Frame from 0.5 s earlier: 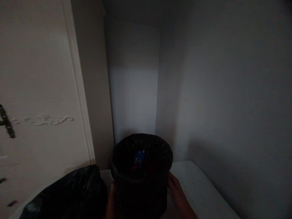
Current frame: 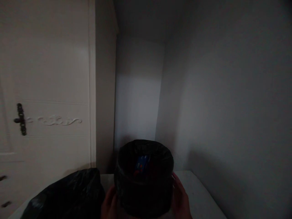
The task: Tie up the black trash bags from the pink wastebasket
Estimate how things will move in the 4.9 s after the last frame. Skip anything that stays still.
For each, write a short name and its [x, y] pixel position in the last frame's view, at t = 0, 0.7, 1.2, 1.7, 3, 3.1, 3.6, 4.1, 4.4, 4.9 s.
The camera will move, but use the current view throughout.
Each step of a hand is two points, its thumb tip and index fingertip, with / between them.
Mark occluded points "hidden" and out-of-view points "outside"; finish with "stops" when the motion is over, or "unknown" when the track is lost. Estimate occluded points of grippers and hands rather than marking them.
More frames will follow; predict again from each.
black trash bag liner: [144, 175] [143, 166] [142, 164] [142, 166] [144, 157] [144, 157] [147, 159] [148, 161] [146, 165] [149, 169]
left hand: [116, 188]/[117, 186] [122, 185]/[111, 175] [126, 181]/[111, 171] [124, 186]/[122, 176] [121, 141]/[120, 138] [122, 139]/[121, 135] [119, 151]/[120, 139] [145, 172]/[138, 142] [142, 168]/[144, 153] [148, 180]/[148, 177]
right hand: [175, 180]/[171, 173] [173, 178]/[176, 163] [175, 168]/[170, 162] [172, 160]/[168, 163] [160, 142]/[160, 142] [160, 139]/[161, 138] [176, 142]/[169, 137] [154, 153]/[154, 153] [144, 182]/[137, 162] [148, 153]/[151, 137]

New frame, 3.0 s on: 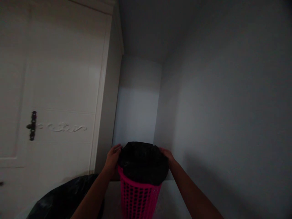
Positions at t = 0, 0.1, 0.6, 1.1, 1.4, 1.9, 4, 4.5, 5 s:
black trash bag liner: [142, 163] [143, 162] [146, 162] [146, 163] [145, 165] [147, 171] [143, 163] [138, 165] [141, 166]
left hand: [123, 147]/[121, 145] [124, 145]/[123, 142] [123, 154]/[124, 145] [144, 171]/[139, 147] [142, 169]/[143, 157] [146, 176]/[146, 175] [134, 154]/[136, 149] [117, 154]/[117, 152] [127, 141]/[135, 143]
right hand: [157, 149]/[157, 149] [157, 147]/[158, 146] [169, 148]/[164, 145] [151, 156]/[151, 156] [144, 175]/[139, 161] [147, 159]/[149, 145] [144, 152]/[140, 146] [150, 141]/[151, 143] [138, 144]/[138, 149]

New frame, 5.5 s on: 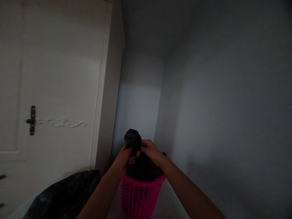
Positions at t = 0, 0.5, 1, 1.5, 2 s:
right hand: [136, 149]/[136, 148] [139, 139]/[137, 148] [140, 148]/[140, 151] [140, 161]/[136, 145] [142, 155]/[133, 155]

